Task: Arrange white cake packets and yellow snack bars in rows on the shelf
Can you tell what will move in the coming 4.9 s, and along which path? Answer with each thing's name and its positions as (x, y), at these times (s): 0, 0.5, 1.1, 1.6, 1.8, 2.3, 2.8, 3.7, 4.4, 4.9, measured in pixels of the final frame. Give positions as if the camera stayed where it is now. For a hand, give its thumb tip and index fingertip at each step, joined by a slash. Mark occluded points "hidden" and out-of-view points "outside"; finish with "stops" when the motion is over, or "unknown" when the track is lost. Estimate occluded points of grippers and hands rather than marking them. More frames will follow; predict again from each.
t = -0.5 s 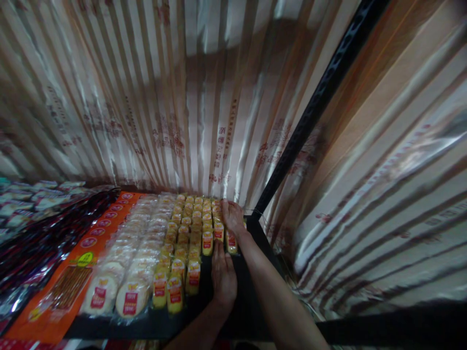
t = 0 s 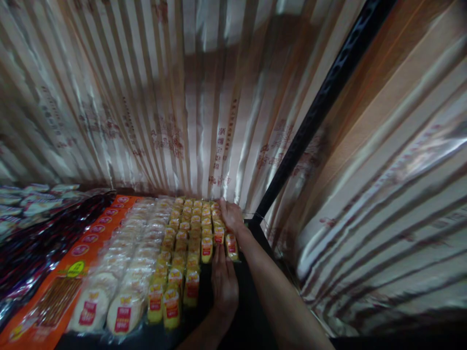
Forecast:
yellow snack bar with red label: (243, 239) (243, 239) (243, 239) (244, 239) (241, 235) (239, 236) (235, 232) hidden hidden hidden
left hand: (226, 259)/(222, 245) (226, 258)/(222, 244) (231, 277)/(236, 264) (234, 266)/(238, 250) (235, 260)/(238, 247) (233, 261)/(234, 245) (231, 263)/(233, 248) (224, 252)/(226, 238) (212, 213)/(218, 214) (212, 214)/(218, 216)
right hand: (220, 199)/(217, 208) (218, 198)/(216, 208) (247, 255)/(248, 249) (253, 242)/(253, 234) (245, 231)/(246, 224) (252, 222)/(246, 217) (244, 218)/(243, 214) (242, 219)/(238, 213) stops

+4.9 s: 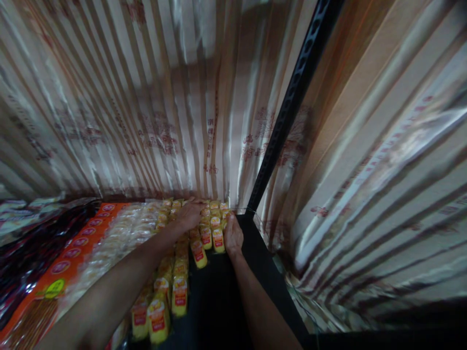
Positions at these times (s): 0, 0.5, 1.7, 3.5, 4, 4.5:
left hand: (199, 213)/(207, 215) (202, 222)/(214, 222) (193, 349)/(201, 315) unknown
right hand: (233, 217)/(228, 211) (232, 217)/(228, 212) (194, 266)/(196, 259) unknown

